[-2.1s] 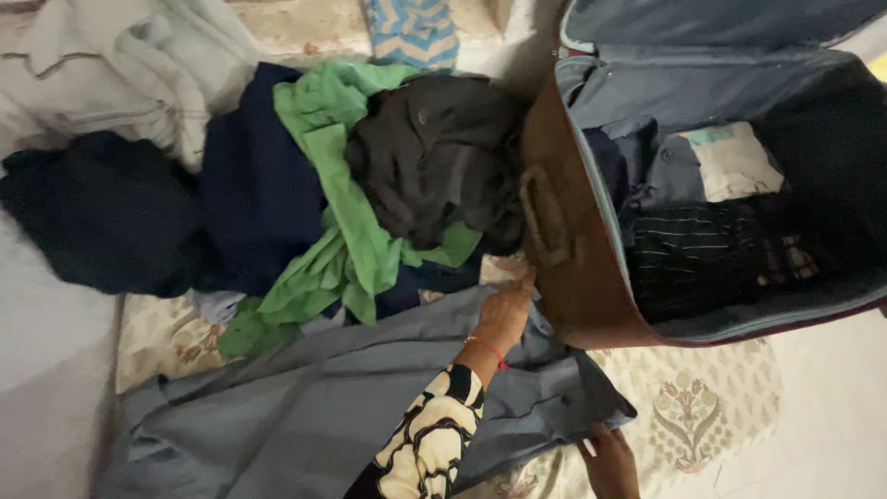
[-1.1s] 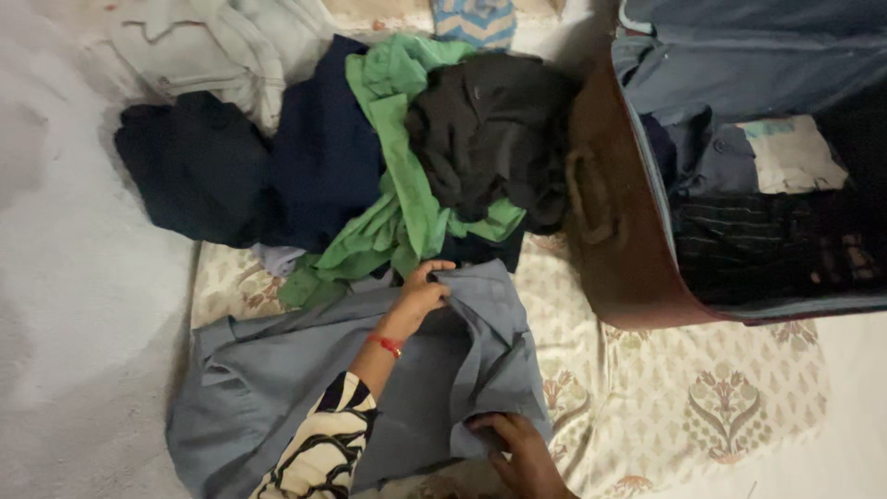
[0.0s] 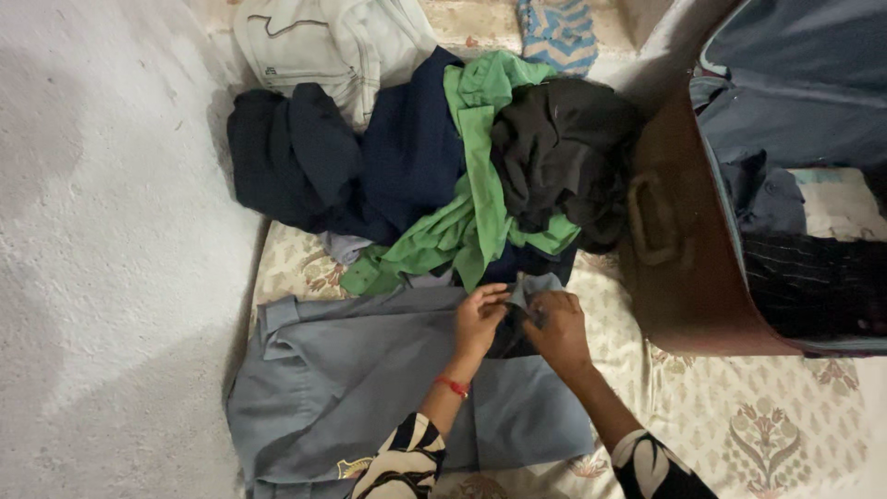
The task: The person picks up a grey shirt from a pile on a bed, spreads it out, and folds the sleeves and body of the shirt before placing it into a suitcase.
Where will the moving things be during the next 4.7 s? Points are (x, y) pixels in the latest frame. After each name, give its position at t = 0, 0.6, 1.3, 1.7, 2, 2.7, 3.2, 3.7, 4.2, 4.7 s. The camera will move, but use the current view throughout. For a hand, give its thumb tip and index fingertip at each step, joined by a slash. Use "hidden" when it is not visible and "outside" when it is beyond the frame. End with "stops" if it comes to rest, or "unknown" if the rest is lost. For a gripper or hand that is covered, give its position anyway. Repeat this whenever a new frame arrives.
grey uniform shirt: (402, 381) (403, 379) (408, 381) (407, 382) (410, 378) (410, 389) (412, 392) (424, 389) (453, 389) (453, 399)
left hand: (504, 305)/(503, 284) (501, 313)/(497, 301) (487, 309)/(480, 307) (475, 307)/(469, 302) (464, 316)/(459, 313) (461, 306)/(456, 307) (469, 335)/(443, 310) (515, 485)/(499, 403) (503, 491)/(512, 439) (495, 454)/(489, 416)
right hand: (525, 317)/(535, 304) (513, 301)/(526, 289) (559, 322)/(555, 300) (561, 347)/(576, 346) (549, 352)/(580, 349) (543, 295)/(545, 273) (561, 322)/(578, 327) (551, 361)/(567, 346) (594, 377)/(612, 380) (590, 389)/(609, 383)

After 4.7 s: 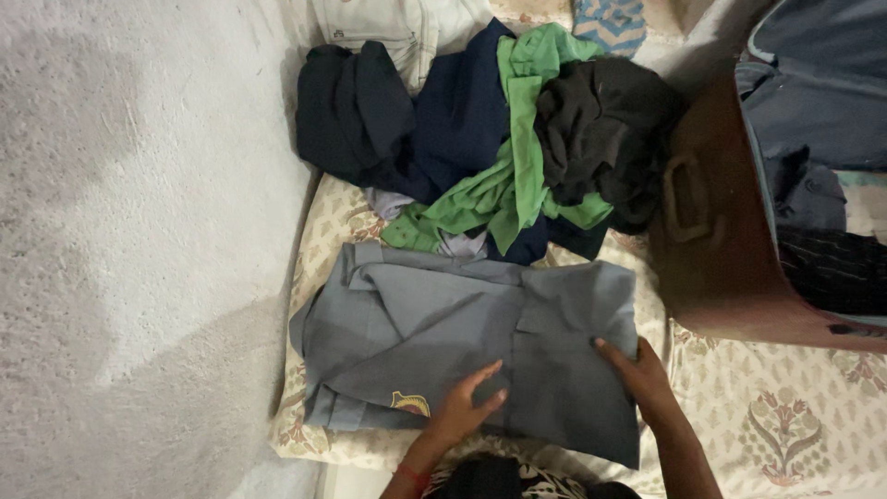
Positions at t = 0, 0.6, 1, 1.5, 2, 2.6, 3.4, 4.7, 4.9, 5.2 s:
grey uniform shirt: (464, 349) (396, 335) (383, 342) (381, 350) (380, 347) (378, 348) (375, 251) (454, 319) (455, 316) (462, 338)
left hand: (503, 396)/(499, 364) (493, 416)/(428, 351) (340, 408)/(316, 368) (323, 404)/(298, 399) (302, 406)/(294, 401) (316, 400)/(296, 417) (322, 323)/(295, 291) (399, 356)/(372, 356) (400, 345)/(378, 351) (395, 359)/(375, 360)
right hand: (599, 343)/(617, 343) (440, 321)/(475, 283) (340, 336)/(355, 299) (357, 277)/(320, 263) (312, 278)/(307, 274) (326, 288)/(317, 260) (451, 197)/(429, 173) (526, 319)/(537, 325) (523, 315)/(524, 315) (536, 340)/(542, 334)

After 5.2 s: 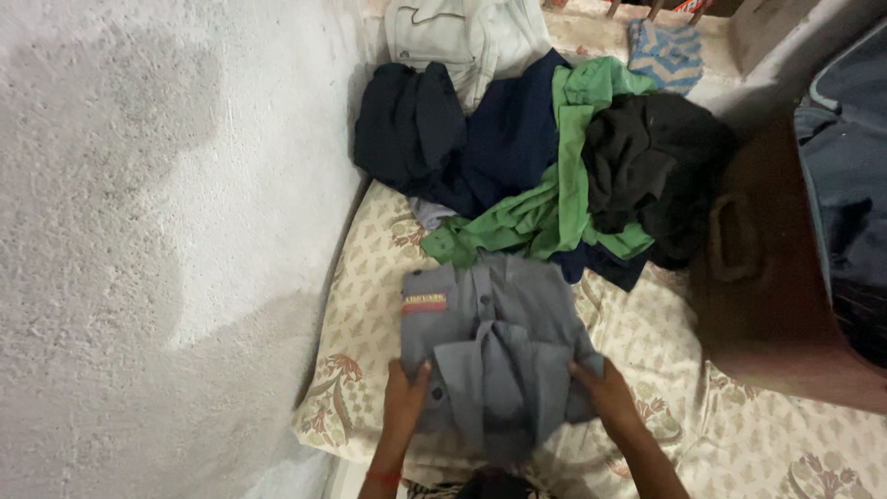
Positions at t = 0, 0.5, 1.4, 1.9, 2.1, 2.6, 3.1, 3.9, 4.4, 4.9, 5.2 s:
left hand: (427, 363)/(407, 361) (482, 347)/(451, 312) (499, 340)/(474, 304) (497, 333)/(473, 298) (498, 334)/(475, 298) (496, 329)/(472, 294) stops
right hand: (571, 368)/(577, 363) (587, 342)/(596, 337) (553, 285)/(565, 280) (552, 274)/(561, 273) (552, 273)/(563, 274) (563, 289)/(570, 286) (565, 328)/(576, 329) (563, 344)/(574, 336) (517, 359)/(516, 328) (514, 352)/(513, 321) (515, 352)/(519, 318)

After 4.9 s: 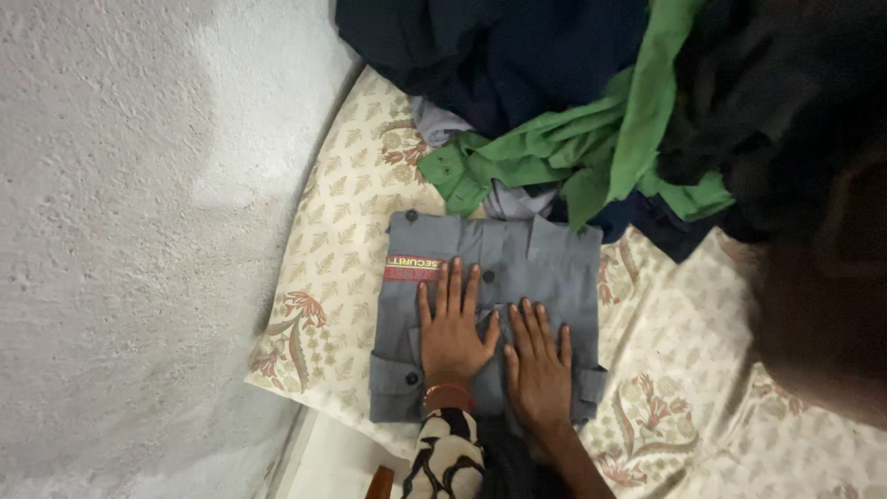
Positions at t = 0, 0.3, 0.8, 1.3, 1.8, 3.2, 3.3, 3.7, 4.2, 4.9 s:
grey uniform shirt: (489, 323) (490, 324) (483, 355) (481, 365) (478, 368) (480, 323) (477, 323) (470, 317) (469, 330) (641, 462)
left hand: (495, 314)/(473, 264) (496, 314)/(475, 265) (451, 452)/(437, 418) (434, 480)/(438, 457) (446, 441)/(435, 410) (401, 307)/(386, 288) (402, 307)/(382, 289) (412, 299)/(391, 274) (406, 300)/(404, 277) (502, 389)/(494, 355)
right hand: (509, 347)/(516, 307) (510, 347)/(523, 305) (495, 476)/(520, 411) (513, 465)/(515, 446) (501, 446)/(512, 425) (554, 314)/(576, 313) (550, 317)/(573, 315) (526, 326)/(591, 285) (529, 354)/(543, 308) outside

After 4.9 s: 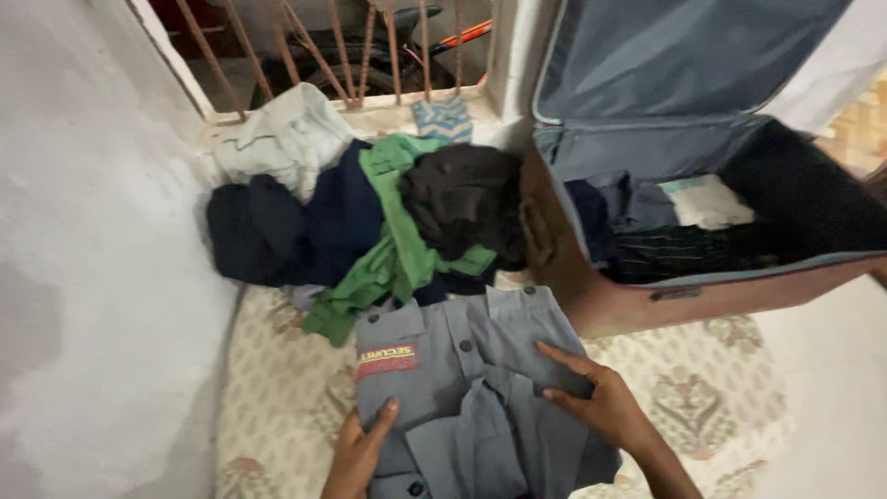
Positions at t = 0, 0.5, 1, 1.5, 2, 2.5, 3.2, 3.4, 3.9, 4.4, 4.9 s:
grey uniform shirt: (478, 395) (609, 414) (689, 363) (746, 319) (787, 289) (866, 263) (779, 244) (752, 241) (717, 264) (739, 246) (738, 249)
left hand: (390, 406)/(389, 400) (496, 404)/(489, 393) (573, 361)/(562, 350) (620, 327)/(597, 311) (673, 300)/(643, 295) (771, 249)/(738, 251) (708, 224)/(694, 222) (683, 234)/(670, 231) (652, 258)/(635, 255) (726, 257)/(706, 229) (720, 274)/(694, 253)
right hand: (544, 399)/(536, 345) (690, 421)/(679, 365) (774, 371)/(761, 318) (834, 333)/(818, 284) (862, 290)/(842, 244) outside (824, 239)/(811, 208) (795, 247)/(787, 218) (761, 262)/(751, 242) (733, 275)/(733, 243) (737, 279)/(728, 255)

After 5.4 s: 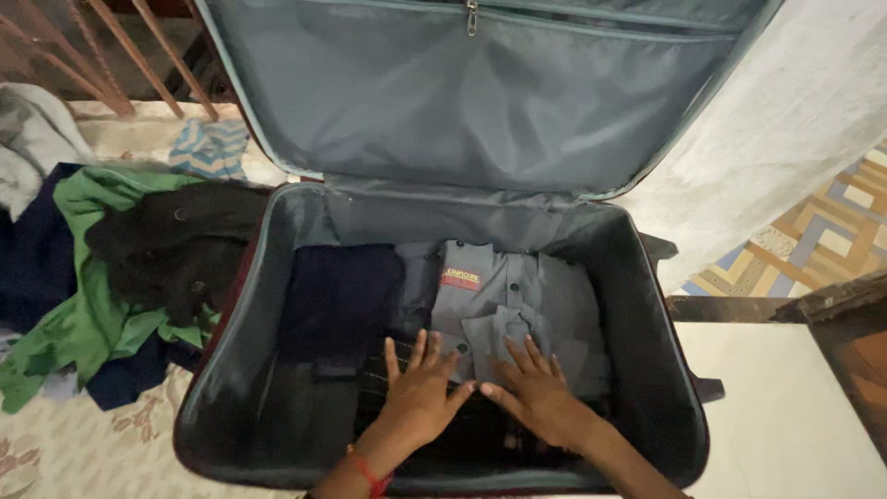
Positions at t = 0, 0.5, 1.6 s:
left hand: (472, 386)/(454, 350) (411, 430)/(386, 377) outside
right hand: (488, 393)/(492, 361) (442, 434)/(443, 378) outside

